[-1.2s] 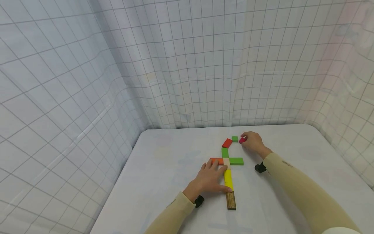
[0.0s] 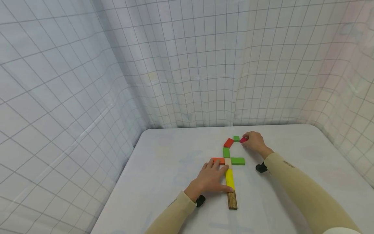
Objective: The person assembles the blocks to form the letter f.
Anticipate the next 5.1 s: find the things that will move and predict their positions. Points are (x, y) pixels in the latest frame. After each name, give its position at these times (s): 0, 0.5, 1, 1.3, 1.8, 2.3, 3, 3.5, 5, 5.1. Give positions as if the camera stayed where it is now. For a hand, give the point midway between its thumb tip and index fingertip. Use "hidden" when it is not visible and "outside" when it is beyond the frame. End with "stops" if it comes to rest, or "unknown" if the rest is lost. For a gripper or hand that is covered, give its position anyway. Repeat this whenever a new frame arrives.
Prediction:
right hand: (237, 140) (237, 140) (238, 140) (240, 139) (245, 138) (253, 141) (264, 149) (266, 159) (267, 164) (267, 164)

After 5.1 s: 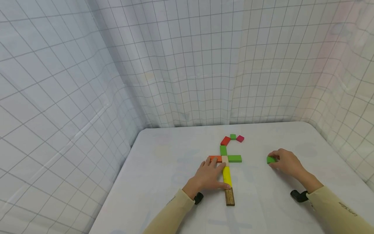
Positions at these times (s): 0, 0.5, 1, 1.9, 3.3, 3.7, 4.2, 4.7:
small green square block: (271, 160) (271, 160) (267, 159) (259, 153) (249, 147) (247, 146) (245, 144) (245, 144)
right hand: (263, 161) (262, 161) (259, 159) (251, 153) (242, 147) (241, 146) stops

